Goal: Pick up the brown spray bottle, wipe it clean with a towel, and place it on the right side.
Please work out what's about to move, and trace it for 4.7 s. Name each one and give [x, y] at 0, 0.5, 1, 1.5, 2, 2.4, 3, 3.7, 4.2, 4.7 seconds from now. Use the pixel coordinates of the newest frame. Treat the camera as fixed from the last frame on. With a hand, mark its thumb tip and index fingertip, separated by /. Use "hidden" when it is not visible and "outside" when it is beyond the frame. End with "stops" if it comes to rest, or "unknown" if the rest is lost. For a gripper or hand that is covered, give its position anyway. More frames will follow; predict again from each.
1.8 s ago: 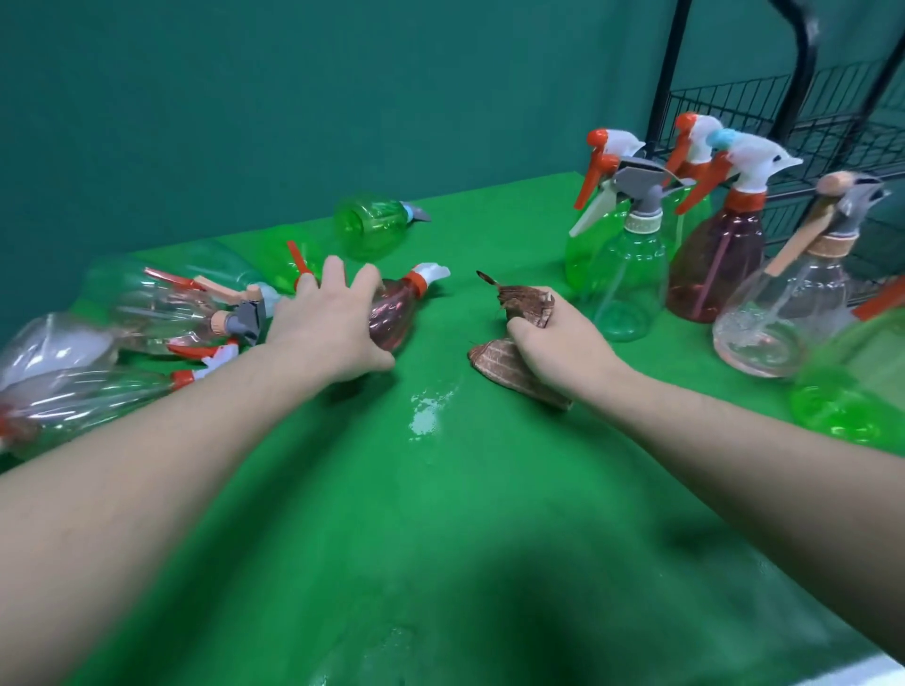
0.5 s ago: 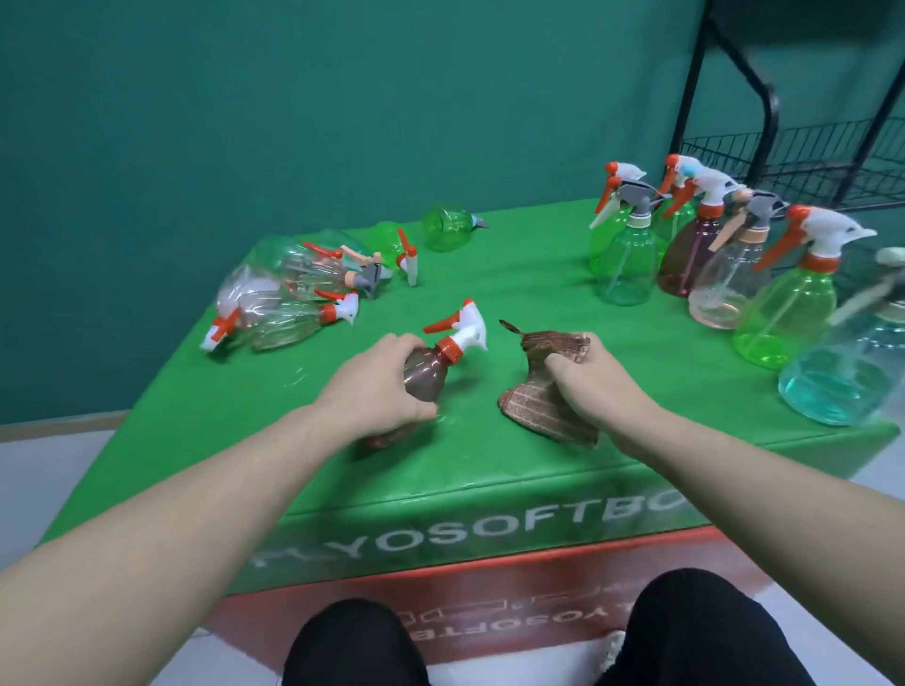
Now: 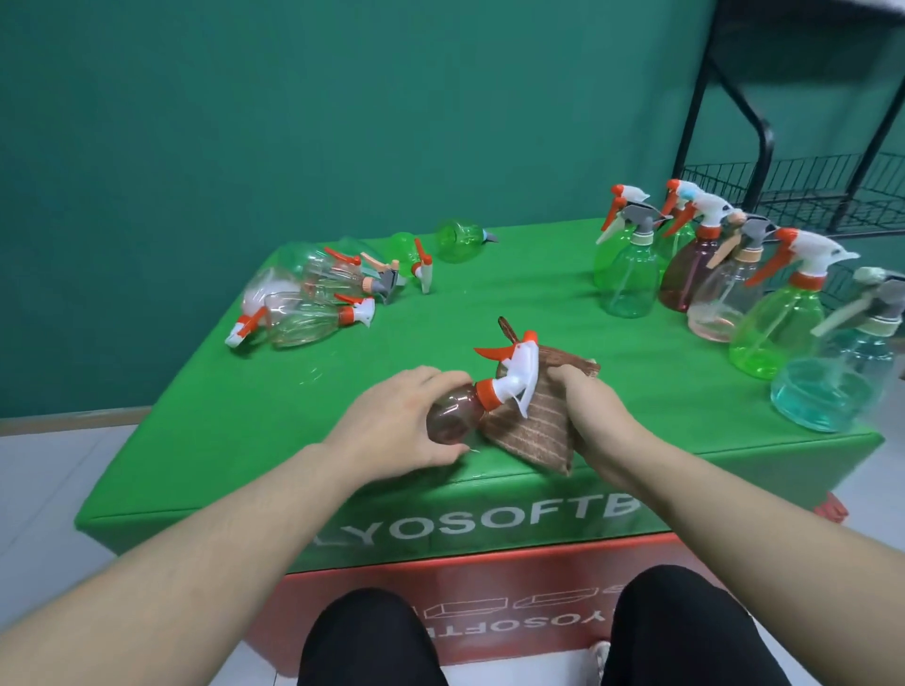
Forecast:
brown spray bottle: [452, 414] [466, 414] [465, 409] [463, 407] [469, 399] [470, 394] [468, 409] [460, 404] [456, 396] [462, 411]
brown striped towel: [539, 414] [514, 400] [517, 392] [510, 387] [543, 385] [561, 401] [537, 389] [519, 386] [523, 405] [511, 333]
left hand: [470, 449]/[472, 378] [481, 441]/[485, 379] [479, 436]/[483, 375] [480, 430]/[481, 367] [485, 421]/[481, 365] [488, 418]/[480, 359] [485, 427]/[483, 370] [485, 420]/[476, 365] [478, 412]/[466, 359] [483, 426]/[476, 371]
right hand: [545, 379]/[521, 394] [543, 354]/[503, 363] [550, 348]/[508, 360] [539, 343]/[500, 353] [573, 351]/[526, 349] [585, 364]/[559, 369] [529, 354]/[514, 376] [510, 345]/[488, 363] [521, 374]/[511, 395] [511, 331]/[499, 347]

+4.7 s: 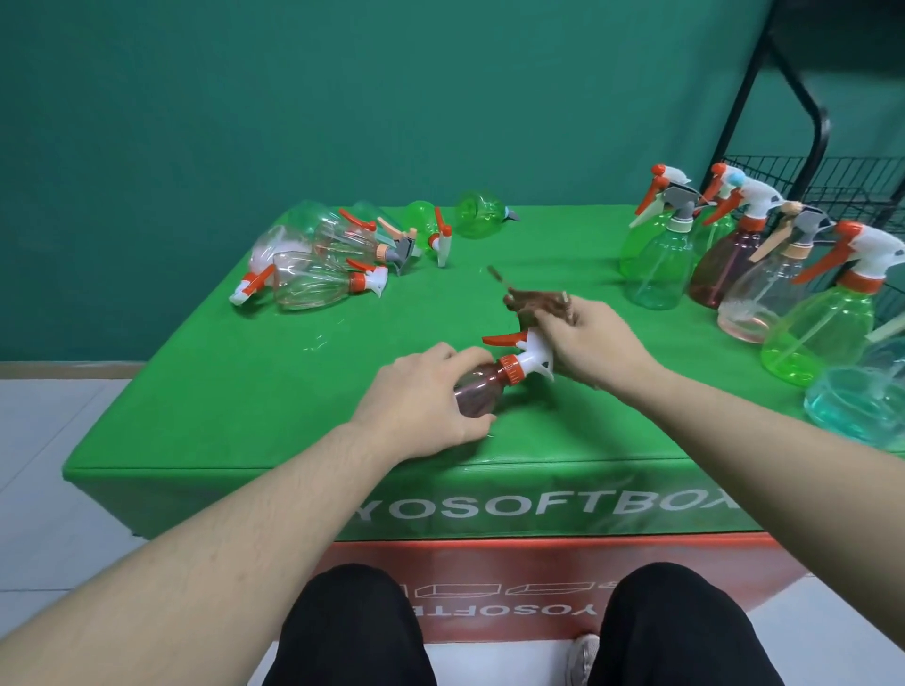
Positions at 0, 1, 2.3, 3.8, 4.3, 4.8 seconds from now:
brown spray bottle: [477, 390] [484, 391] [490, 407] [483, 395] [463, 372] [476, 350]
brown striped towel: [536, 311] [508, 351] [519, 362] [521, 334] [551, 365] [519, 342]
left hand: [498, 408]/[494, 349] [502, 412]/[491, 364] [508, 421]/[493, 373] [502, 418]/[490, 359] [476, 406]/[471, 343] [505, 367]/[464, 315]
right hand: [537, 309]/[521, 326] [505, 353]/[483, 337] [530, 362]/[536, 370] [536, 307]/[533, 344] [573, 330]/[540, 355] [527, 309]/[500, 325]

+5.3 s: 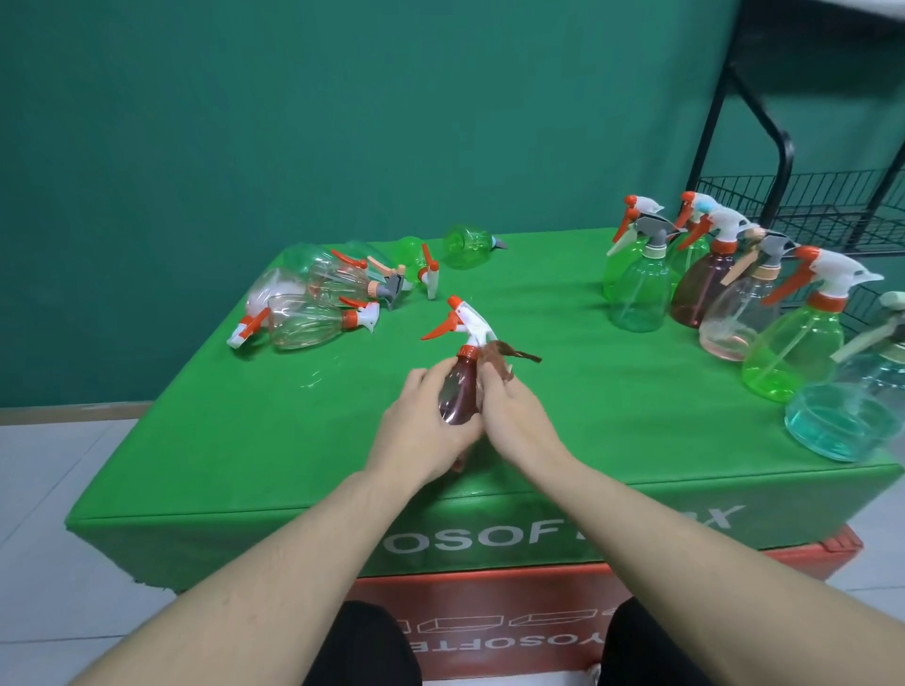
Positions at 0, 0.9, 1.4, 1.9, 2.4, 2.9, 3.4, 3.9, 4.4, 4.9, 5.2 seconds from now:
brown spray bottle: [458, 390] [443, 393] [439, 394] [450, 400] [475, 404] [448, 394] [436, 387] [469, 384] [457, 397] [472, 402] [461, 404]
brown striped towel: [493, 365] [479, 358] [474, 363] [468, 357] [480, 362] [488, 389] [474, 366] [489, 348] [473, 381] [481, 356] [468, 368]
left hand: [484, 408]/[459, 352] [466, 412]/[449, 356] [462, 406]/[444, 355] [483, 429]/[453, 362] [501, 430]/[470, 374] [479, 404]/[440, 369] [472, 393]/[434, 360] [478, 368]/[477, 349] [456, 365]/[456, 361] [471, 381]/[471, 363] [467, 378]/[469, 360]
right hand: [488, 359]/[462, 387] [467, 360]/[452, 363] [465, 361]/[449, 352] [468, 376]/[458, 344] [479, 361]/[490, 371] [488, 410]/[473, 371] [470, 373]/[454, 359] [474, 355]/[477, 325] [466, 417]/[465, 366] [461, 360]/[458, 336] [459, 392]/[459, 351]

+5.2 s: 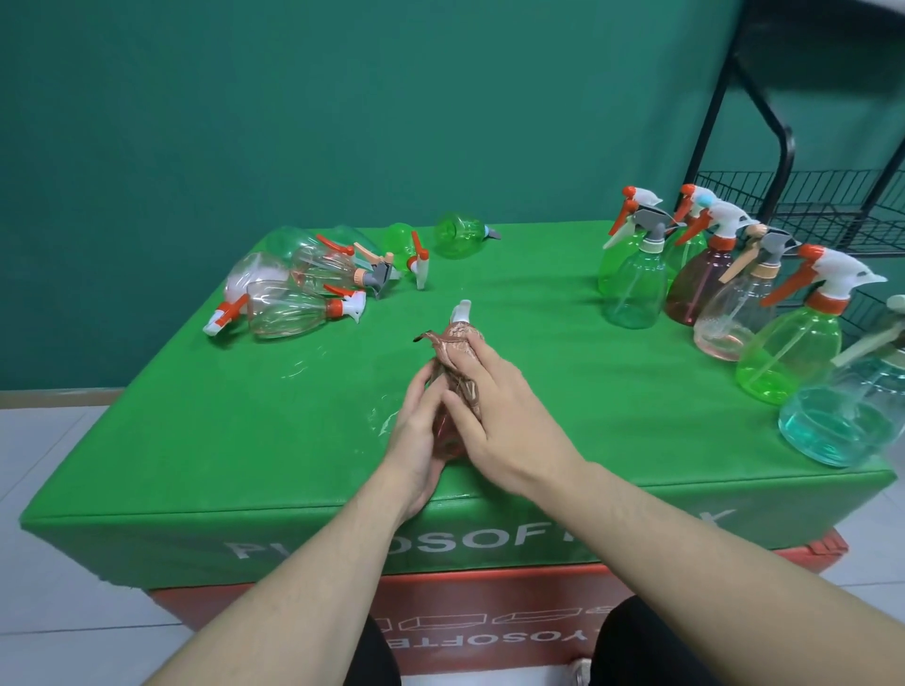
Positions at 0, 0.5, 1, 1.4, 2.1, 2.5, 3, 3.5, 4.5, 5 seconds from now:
brown spray bottle: [448, 400] [448, 388] [447, 391] [457, 398] [457, 387] [450, 382] [445, 394] [447, 387] [451, 399] [456, 385]
brown striped towel: [455, 364] [460, 397] [450, 354] [464, 336] [466, 396] [452, 388] [456, 341] [456, 393] [463, 340] [459, 386]
left hand: [455, 374]/[457, 354] [446, 374]/[444, 360] [448, 367]/[453, 348] [455, 376]/[455, 355] [450, 376]/[454, 359] [430, 369]/[457, 375] [436, 371]/[451, 359] [436, 372]/[443, 366] [433, 374]/[459, 370] [435, 366]/[455, 368]
right hand: [446, 389]/[447, 345] [456, 456]/[453, 384] [446, 371]/[442, 332] [457, 338]/[450, 327] [460, 448]/[456, 381] [441, 439]/[439, 380] [449, 351]/[446, 322] [452, 442]/[452, 375] [458, 348]/[451, 341] [450, 428]/[445, 365]

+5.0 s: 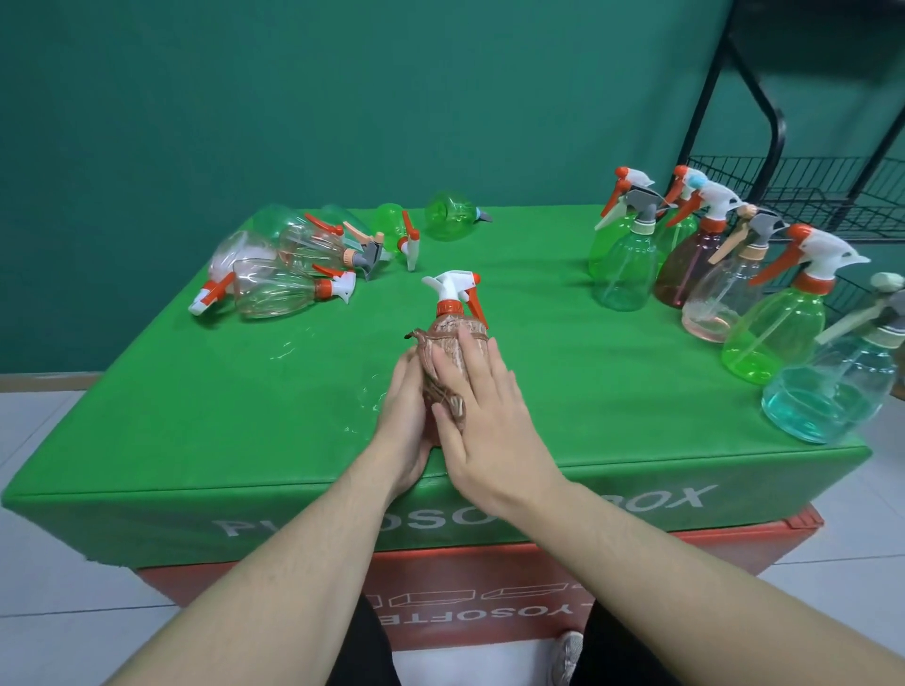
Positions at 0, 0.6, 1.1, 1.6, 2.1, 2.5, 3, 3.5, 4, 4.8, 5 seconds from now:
brown striped towel: [450, 362] [450, 355] [445, 319] [454, 382] [447, 355] [457, 319] [456, 369] [464, 379] [456, 318] [459, 387] [460, 389]
left hand: [426, 344]/[446, 347] [436, 346]/[457, 351] [426, 352]/[449, 349] [423, 340]/[435, 344] [431, 346]/[455, 342] [420, 347]/[446, 344] [440, 347]/[438, 337] [446, 350]/[448, 339] [443, 350]/[449, 337] [420, 343]/[426, 348] [427, 342]/[444, 349]
right hand: [441, 403]/[436, 342] [441, 395]/[439, 340] [435, 338]/[433, 297] [444, 434]/[448, 363] [428, 391]/[439, 333] [450, 322]/[445, 302] [449, 401]/[448, 339] [443, 417]/[448, 351] [447, 324]/[443, 289] [442, 434]/[441, 368] [446, 438]/[443, 373]

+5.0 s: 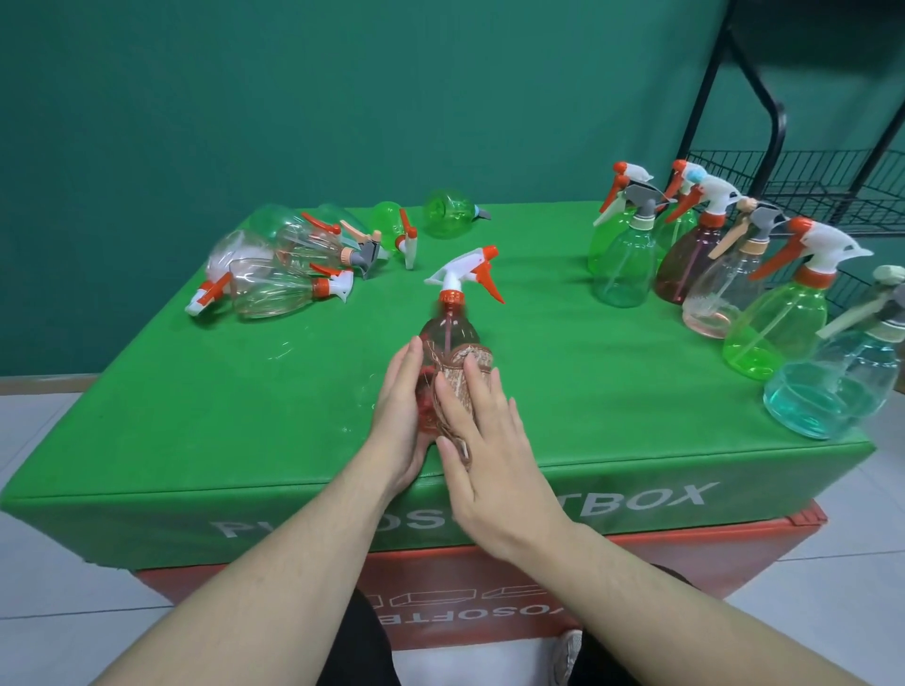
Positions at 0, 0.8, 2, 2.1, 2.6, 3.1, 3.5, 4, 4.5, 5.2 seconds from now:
brown spray bottle: [445, 351] [436, 367] [445, 363] [441, 365] [441, 367] [438, 354] [447, 354] [438, 364] [439, 359] [445, 369]
brown striped towel: [457, 388] [453, 320] [455, 349] [454, 334] [460, 336] [454, 391] [446, 362] [455, 321] [457, 373] [453, 328]
left hand: [424, 340]/[442, 347] [423, 354]/[447, 350] [436, 346]/[452, 345] [433, 350]/[454, 344] [431, 352]/[444, 340] [432, 348]/[424, 336] [426, 344]/[460, 351] [431, 352]/[446, 342] [420, 342]/[427, 337] [445, 351]/[457, 346]
right hand: [443, 437]/[440, 372] [440, 334]/[432, 298] [445, 379]/[447, 324] [445, 356]/[445, 310] [450, 353]/[448, 313] [438, 438]/[433, 369] [430, 402]/[423, 345] [446, 329]/[435, 303] [445, 418]/[448, 350] [446, 350]/[444, 305]

